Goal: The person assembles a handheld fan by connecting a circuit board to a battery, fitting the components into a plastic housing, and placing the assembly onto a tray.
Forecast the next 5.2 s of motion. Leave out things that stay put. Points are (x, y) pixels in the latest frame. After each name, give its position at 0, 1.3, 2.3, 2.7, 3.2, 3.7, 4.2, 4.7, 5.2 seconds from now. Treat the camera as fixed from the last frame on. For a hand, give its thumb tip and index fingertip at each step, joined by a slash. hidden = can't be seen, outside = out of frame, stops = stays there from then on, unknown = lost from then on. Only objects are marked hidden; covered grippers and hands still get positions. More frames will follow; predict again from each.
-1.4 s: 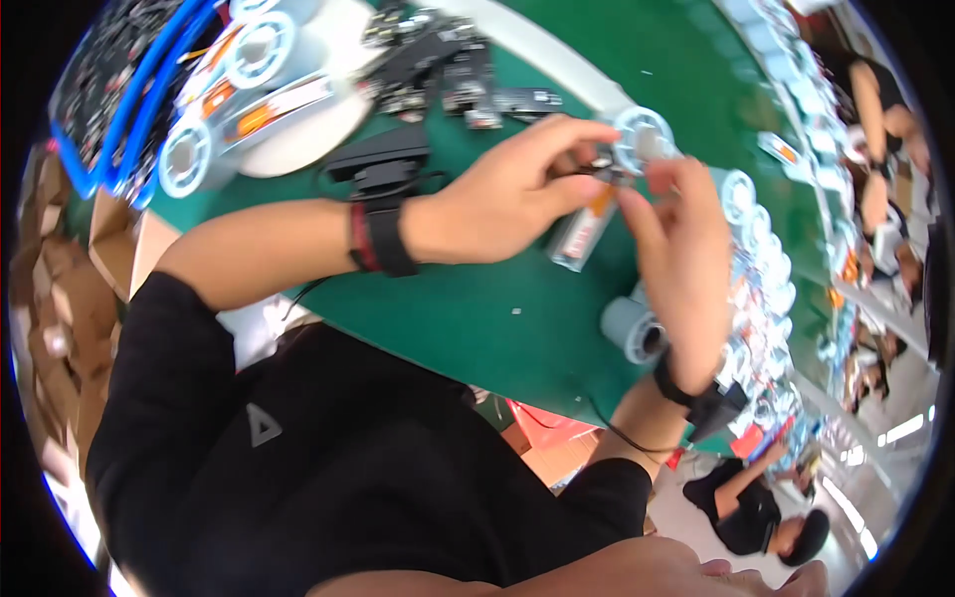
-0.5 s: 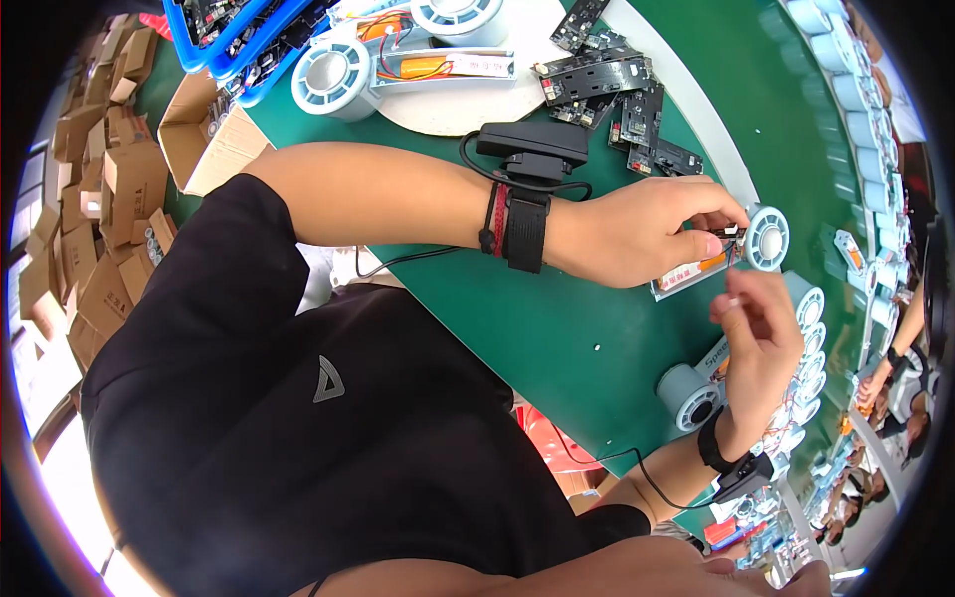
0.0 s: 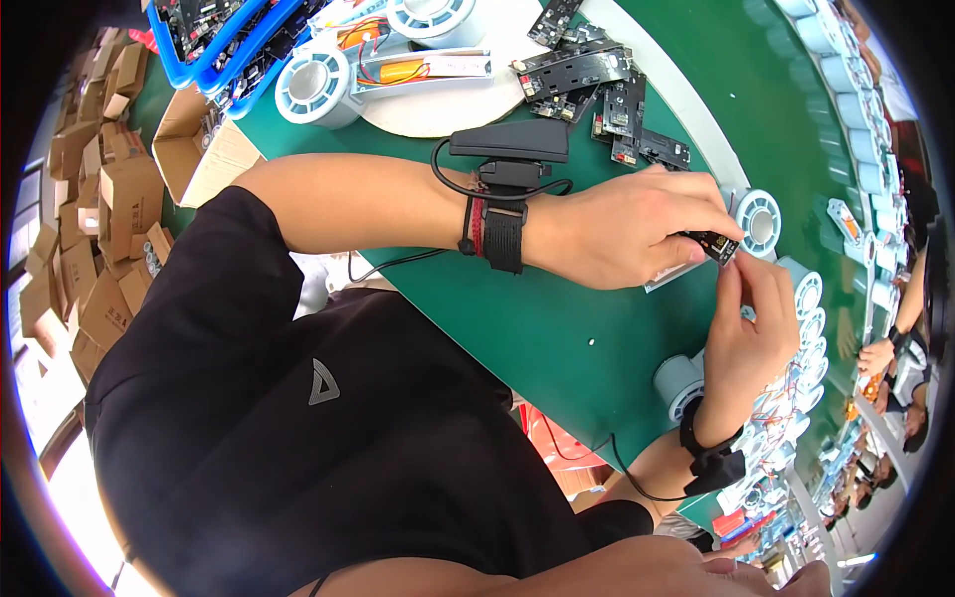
black circuit board: (712, 243) (719, 253) (717, 265) (721, 265) (703, 269) (706, 266) (705, 243) (703, 268) (700, 251)
left hand: (692, 253)/(736, 237) (698, 255)/(745, 249) (699, 274)/(745, 262) (701, 276)/(749, 265) (683, 266)/(730, 256) (684, 280)/(727, 257) (691, 268)/(729, 243) (690, 280)/(734, 264) (678, 245)/(729, 249)
right hand: (728, 268)/(734, 258) (736, 265)/(734, 259) (737, 273)/(730, 271) (739, 272)/(732, 270) (720, 277)/(714, 268) (745, 258)/(745, 239) (730, 263)/(743, 238) (731, 264)/(743, 247) (712, 270)/(702, 262)

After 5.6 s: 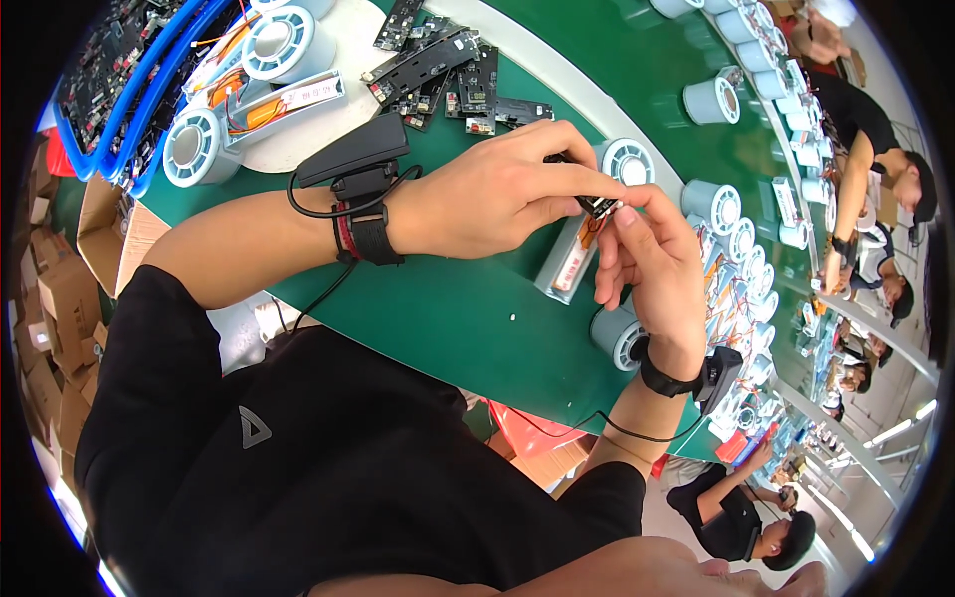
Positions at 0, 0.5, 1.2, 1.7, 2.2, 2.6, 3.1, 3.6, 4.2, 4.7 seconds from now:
light blue fan housing with battery: (594, 224) (594, 224) (594, 224) (594, 224) (594, 224) (594, 224) (594, 224) (555, 242) (553, 253) (553, 267)
black circuit board: (592, 201) (480, 242) (492, 284) (416, 301) (415, 213) (453, 289) (340, 335) (343, 318) (371, 355) (428, 422)
left hand: (563, 205)/(622, 197) (577, 209)/(624, 200) (584, 222)/(633, 218) (584, 227)/(630, 229) (574, 226)/(620, 222) (562, 230)/(600, 211) (589, 253)/(596, 226) (578, 241)/(574, 220) (584, 236)/(582, 218) (585, 243)/(581, 228)
right hand: (622, 205)/(599, 206) (628, 208)/(610, 212) (629, 214)/(608, 213) (633, 220)/(612, 222) (615, 234)/(613, 226) (610, 230)/(607, 217) (607, 234)/(611, 220) (609, 233)/(607, 219) (611, 232)/(611, 220) (608, 250)/(611, 228)

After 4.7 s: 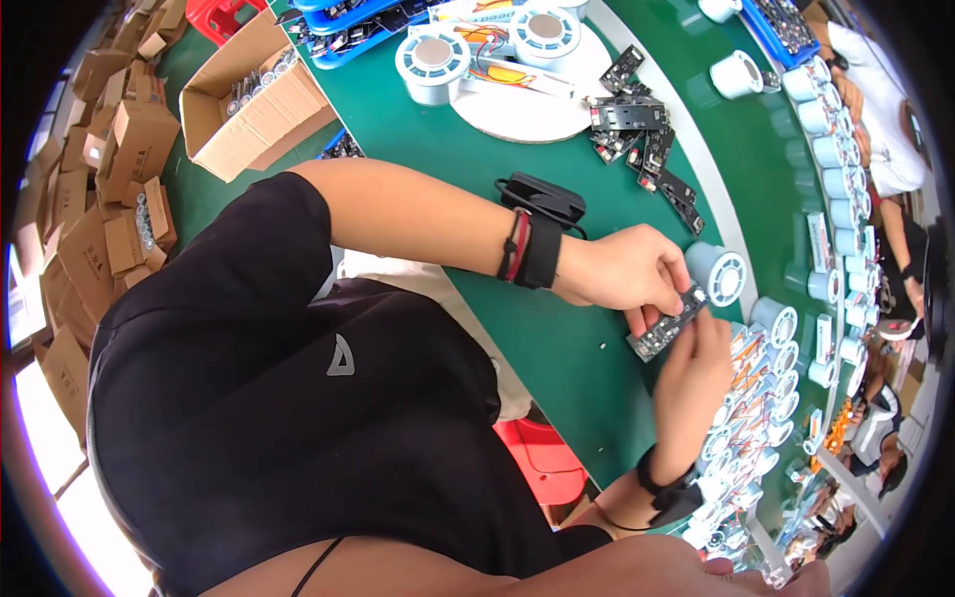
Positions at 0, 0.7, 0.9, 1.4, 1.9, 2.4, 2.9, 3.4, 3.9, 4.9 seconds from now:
light blue fan housing with battery: (695, 294) (700, 284) (703, 274) (704, 274) (710, 246) (758, 187) (755, 78) stops
black circuit board: (668, 324) (673, 291) (681, 279) (691, 284) (692, 249) (753, 211) (759, 95) stops
light blue fan housing with battery: hidden hidden hidden hidden hidden hidden hidden (798, 293) (799, 262) (655, 241)
light blue fan housing with battery: hidden hidden hidden hidden hidden hidden hidden (819, 260) (815, 237) (738, 239)
black circuit board: hidden hidden hidden hidden hidden hidden (682, 193) (682, 193) (691, 178) (694, 158)
left hand: (682, 308)/(679, 297) (684, 329)/(685, 310) (684, 319)/(684, 297) (670, 341)/(666, 293) (663, 354)/(674, 299) (686, 328)/(703, 283) (670, 331)/(670, 323) (667, 328)/(664, 323) (683, 279)/(699, 253) (626, 300)/(676, 197)
right hand: (693, 322)/(700, 307) (702, 321)/(708, 325) (699, 318)/(706, 321) (709, 309)/(712, 311) (711, 308)/(711, 310) (759, 237)/(762, 253) (802, 171)/(815, 171) (799, 298)/(812, 288) (798, 277)/(809, 265) (669, 247)/(671, 243)

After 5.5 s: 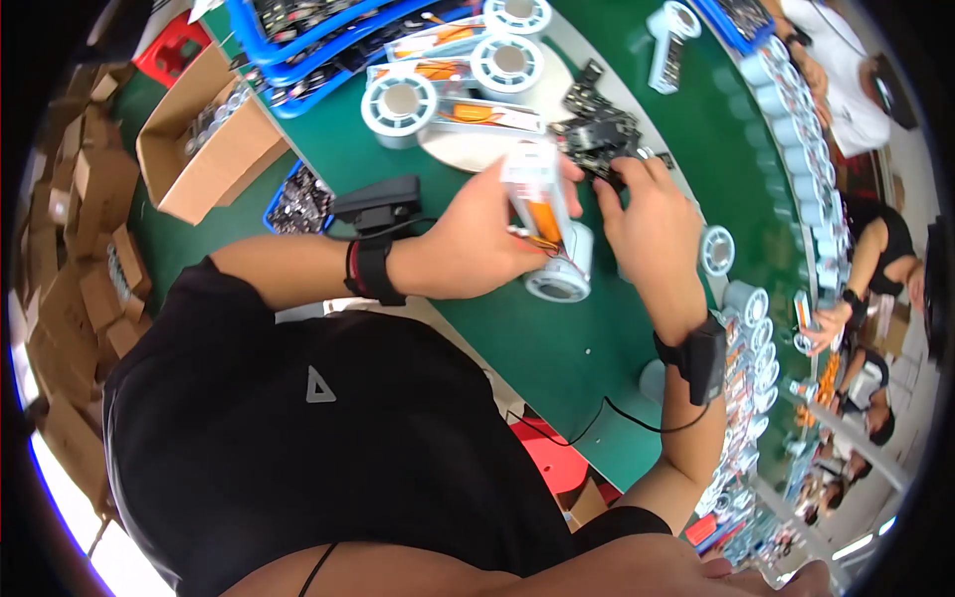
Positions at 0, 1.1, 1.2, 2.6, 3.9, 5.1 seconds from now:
light blue fan housing with battery: (546, 221) (554, 241) (557, 242) (646, 311) (656, 291) (656, 291)
light blue fan housing with battery: (712, 251) (681, 252) (682, 255) (706, 282) stops
black circuit board: hidden hidden hidden (643, 174) (661, 282) (659, 290)
left hand: (565, 258)/(579, 193) (508, 254)/(515, 220) (509, 258)/(519, 224) (619, 318)/(622, 315) (664, 300)/(663, 293) (651, 305)/(643, 297)
right hand: (615, 188)/(623, 171) (717, 214)/(732, 203) (717, 218)/(734, 206) (651, 197)/(662, 166) (679, 291)/(682, 285) (673, 299)/(675, 286)

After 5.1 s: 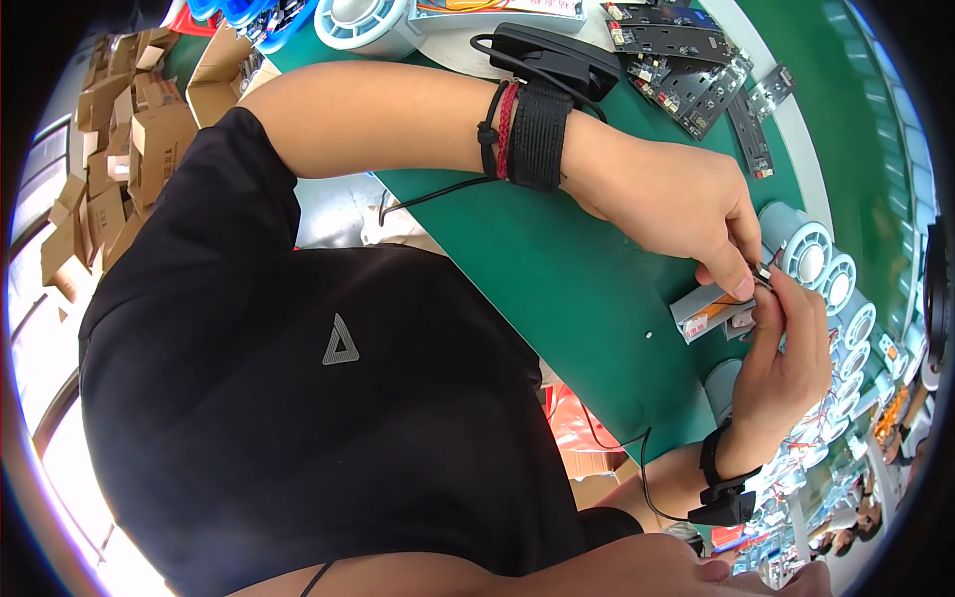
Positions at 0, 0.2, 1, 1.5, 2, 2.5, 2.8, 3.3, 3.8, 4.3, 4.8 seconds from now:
black circuit board: (758, 275) (767, 248) (761, 238) (761, 255) (761, 257) (761, 263) (763, 266) (769, 279) (768, 286) (771, 280) (752, 305)
left hand: (743, 298)/(735, 278) (757, 287)/(754, 262) (766, 277)/(781, 245) (745, 281)/(779, 255) (744, 287)/(783, 266) (742, 291)/(783, 267) (741, 286)/(786, 268) (740, 283)/(782, 265) (734, 264)/(779, 257) (734, 260)/(776, 249) (729, 281)/(772, 283)
right hand: (773, 293)/(780, 275) (795, 325)/(811, 308) (750, 307)/(763, 293) (783, 305)/(789, 295) (771, 304)/(796, 280) (786, 300)/(801, 287) (786, 295)/(791, 283) (780, 299)/(787, 283) (767, 295)/(771, 282) (773, 290)/(775, 282) (790, 286)/(802, 260)

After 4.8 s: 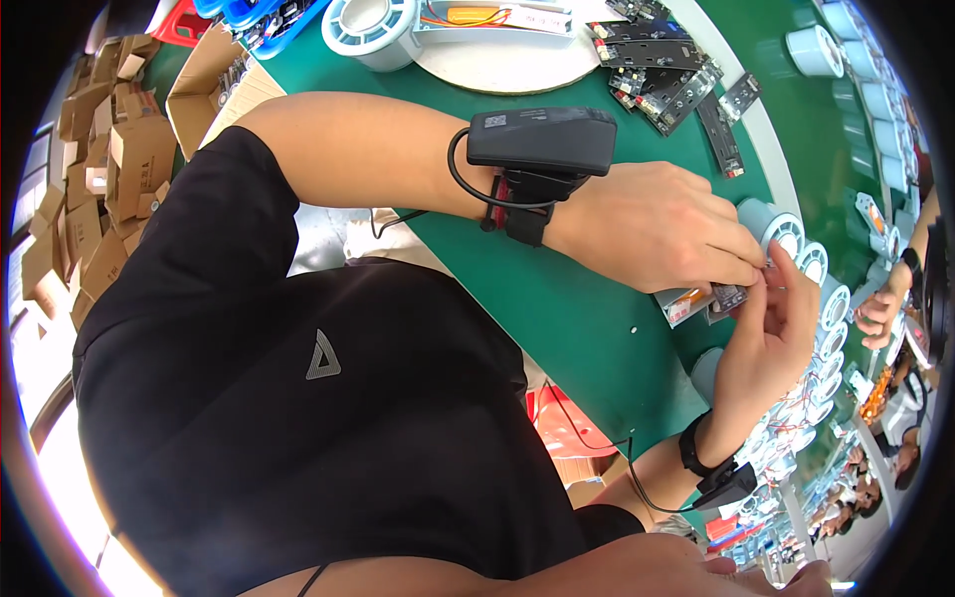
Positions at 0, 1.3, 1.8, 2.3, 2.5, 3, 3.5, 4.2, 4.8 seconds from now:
black circuit board: (728, 296) (735, 261) (742, 260) (736, 262) (739, 270) (740, 279) (730, 262) (691, 271) (685, 280)
left hand: (705, 274)/(745, 272) (707, 272)/(749, 257) (717, 262)/(756, 256) (715, 249)/(751, 264) (720, 248)/(756, 258) (709, 260)/(742, 253) (711, 293)/(732, 253) (714, 295)/(705, 250) (701, 299)/(693, 257)
right hand: (763, 276)/(773, 250) (757, 282)/(760, 274) (755, 281)/(765, 269) (754, 280)/(775, 275) (754, 280)/(775, 281) (752, 291)/(772, 294) (737, 278)/(749, 269) stops

